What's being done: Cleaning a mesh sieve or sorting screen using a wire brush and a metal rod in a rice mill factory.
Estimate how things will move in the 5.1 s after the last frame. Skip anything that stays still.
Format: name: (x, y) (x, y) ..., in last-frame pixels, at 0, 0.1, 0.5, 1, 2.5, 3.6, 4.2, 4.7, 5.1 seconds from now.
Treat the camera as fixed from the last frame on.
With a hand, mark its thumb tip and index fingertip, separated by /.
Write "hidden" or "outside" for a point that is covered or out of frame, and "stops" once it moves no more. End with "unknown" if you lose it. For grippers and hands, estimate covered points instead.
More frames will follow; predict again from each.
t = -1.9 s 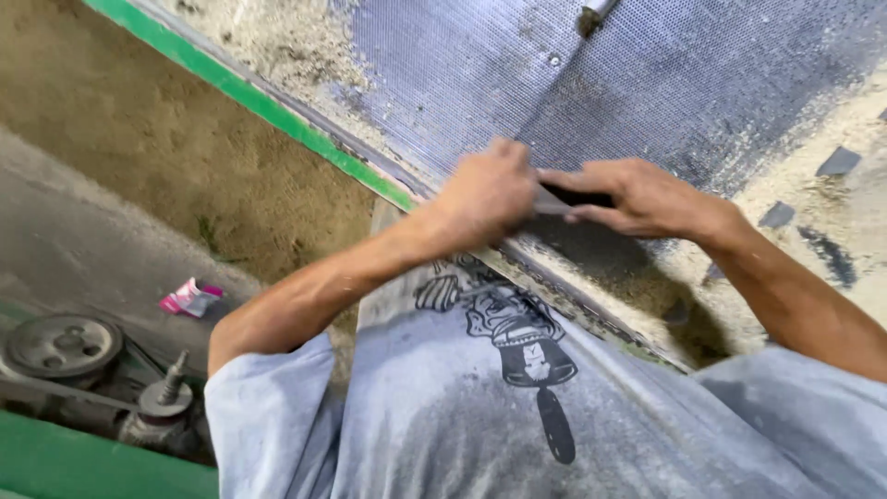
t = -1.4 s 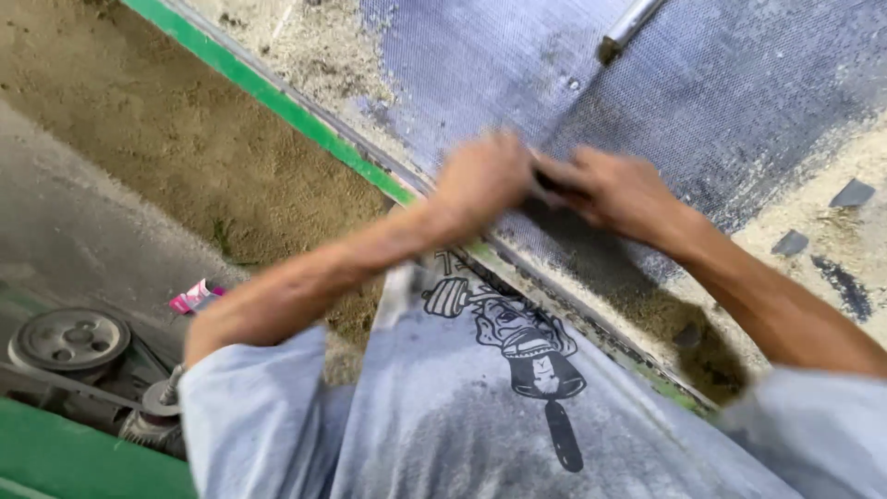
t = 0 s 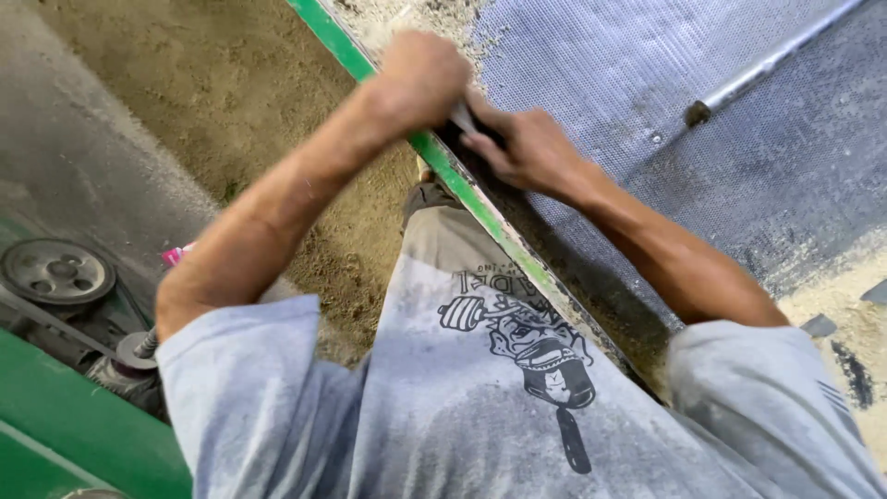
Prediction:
wooden-handled wire brush: (474, 122) (454, 124) (551, 199) (573, 68) (557, 143) (455, 100) (536, 152) (679, 207) (552, 121)
left hand: (449, 113)/(436, 100) (427, 105)/(418, 86) (514, 190)/(519, 169) (450, 54)/(465, 22) outside outside outside outside outside
right hand: (476, 150)/(474, 117) (450, 136)/(453, 114) (550, 219)/(539, 161) (549, 121)/(577, 66) (569, 176)/(595, 132) (458, 149)/(463, 92) (534, 188)/(561, 135) (654, 245)/(698, 209) (558, 159)/(571, 105)

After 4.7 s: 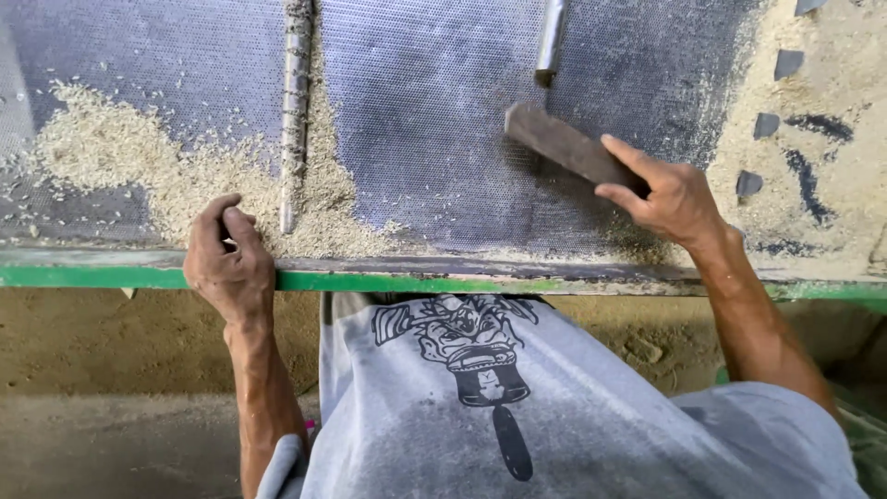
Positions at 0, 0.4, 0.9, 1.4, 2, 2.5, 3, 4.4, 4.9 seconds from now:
wooden-handled wire brush: (589, 159) (453, 197) (397, 193) (449, 166) (458, 164) stops
ringed metal rod: (295, 108) (295, 108) (295, 108) (295, 108) (305, 94) (295, 93) (275, 85) (304, 69) (307, 84)
left hand: (225, 210)/(228, 199) (375, 138)/(374, 122) (229, 150)/(234, 138) (202, 131)/(203, 121) (303, 232)/(254, 216) (293, 229)/(269, 211) (275, 221)/(262, 204) (211, 156)/(207, 144) (192, 129)/(191, 111)
right hand: (597, 196)/(602, 144) (480, 213)/(454, 171) (432, 214)/(410, 172) (469, 197)/(464, 155) outside outside unknown

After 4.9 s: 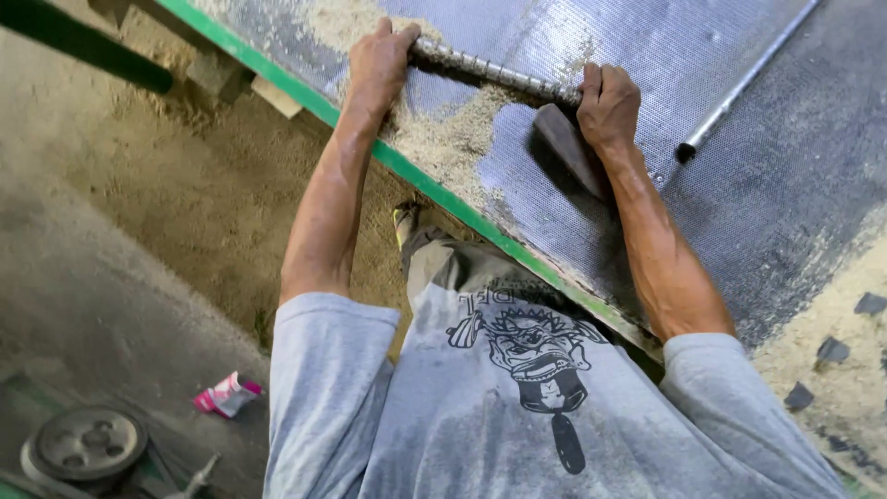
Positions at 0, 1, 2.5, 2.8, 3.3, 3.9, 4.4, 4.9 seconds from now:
wooden-handled wire brush: (575, 155) (570, 166) (632, 183) (627, 166) stops
ringed metal rod: (495, 75) (491, 49) (473, 57) (481, 43) (480, 48) (475, 57) (475, 51) (454, 68)
left hand: (407, 48)/(415, 38) (427, 40)/(441, 17) outside (395, 35)/(404, 7) (410, 40)/(422, 21) (409, 38)/(416, 30) (411, 34)/(418, 27) (411, 41)/(421, 35)
right hand: (589, 63)/(595, 95) (553, 188)/(596, 157) (597, 178)/(673, 151) (551, 130)/(578, 97) (556, 142)/(569, 135) (560, 156)/(570, 148) (557, 160)/(566, 154) (510, 181)/(516, 185)

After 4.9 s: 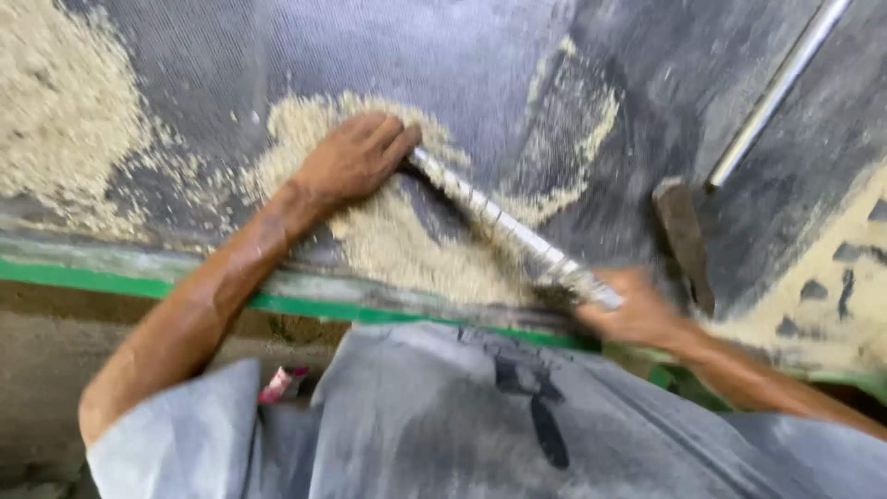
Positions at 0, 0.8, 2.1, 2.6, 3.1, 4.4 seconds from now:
ringed metal rod: (506, 225) (511, 143) (530, 193) (526, 178) (545, 193) (696, 277)
left hand: (404, 149)/(409, 130) (416, 146)/(413, 120) (430, 146)/(432, 110) (422, 138)/(427, 112) (464, 174)/(469, 144) (692, 295)/(752, 231)
right hand: (584, 292)/(584, 282) (620, 177)/(627, 137) (629, 276)/(657, 265) (615, 270)/(657, 215) (609, 337)/(650, 287) (700, 292)/(740, 218)

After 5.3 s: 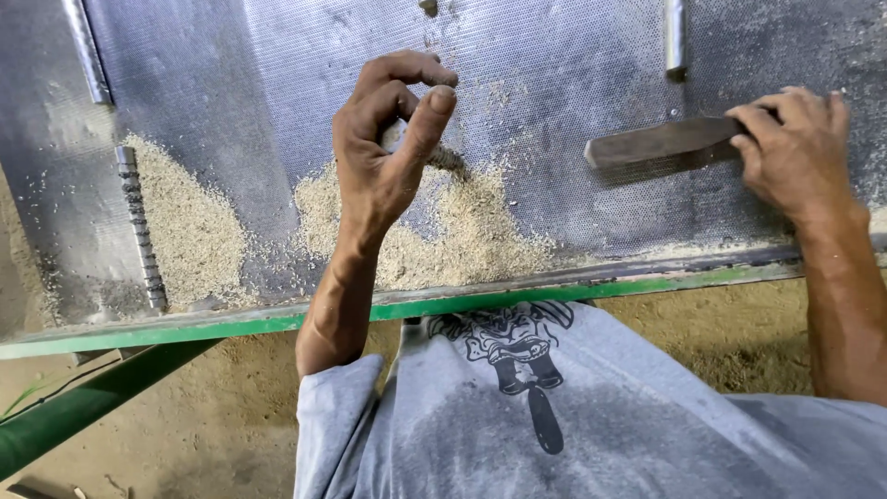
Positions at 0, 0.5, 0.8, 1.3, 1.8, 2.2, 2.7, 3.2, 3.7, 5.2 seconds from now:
wooden-handled wire brush: (686, 137) (605, 29) (482, 140) (509, 78) (511, 54) (487, 90) (491, 65) (514, 14) (452, 112) (423, 136)
ringed metal rod: (409, 143) (387, 176) (381, 211) (375, 226) (378, 230) (378, 233) (386, 235) (386, 241) (381, 239) (389, 258)
left hand: (448, 107)/(429, 140) (421, 131)/(425, 164) (413, 169)/(417, 194) (406, 182)/(414, 203) (413, 189)/(422, 204) (412, 188)/(422, 204) (423, 192)/(426, 206) (423, 200)/(421, 217) (418, 196)/(417, 214) (426, 220)/(423, 235)
right hand: (728, 152)/(732, 135) (617, 69)/(633, 43) (514, 139)/(510, 110) (528, 113)/(525, 83) (534, 92)/(535, 63) (525, 100)/(522, 74) (514, 96)/(517, 74) (539, 48)/(547, 12) (489, 134)/(487, 106) (464, 137)/(455, 117)

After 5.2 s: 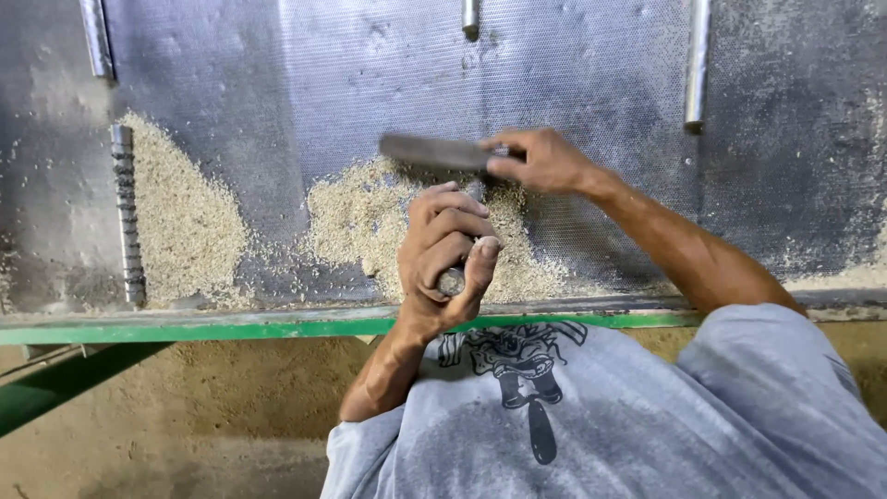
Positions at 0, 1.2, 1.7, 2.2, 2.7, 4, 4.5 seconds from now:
wooden-handled wire brush: (457, 154) (393, 118) (408, 130) (375, 131) (329, 94) (588, 166) (575, 173)
ringed metal rod: (452, 276) (477, 280) (478, 277) (479, 279) (474, 279) (503, 156) (502, 139)
left hand: (495, 242)/(488, 256) (523, 248)/(509, 256) (521, 247)/(509, 252) (520, 247)/(511, 251) (516, 252)/(509, 253) (555, 138)/(535, 154) (555, 131)/(535, 142)
right hand: (496, 160)/(487, 139) (426, 124)/(419, 107) (444, 122)/(437, 104) (412, 101)/(402, 83) (377, 83)/(368, 74) (632, 213)/(630, 195) (634, 166)/(636, 131)

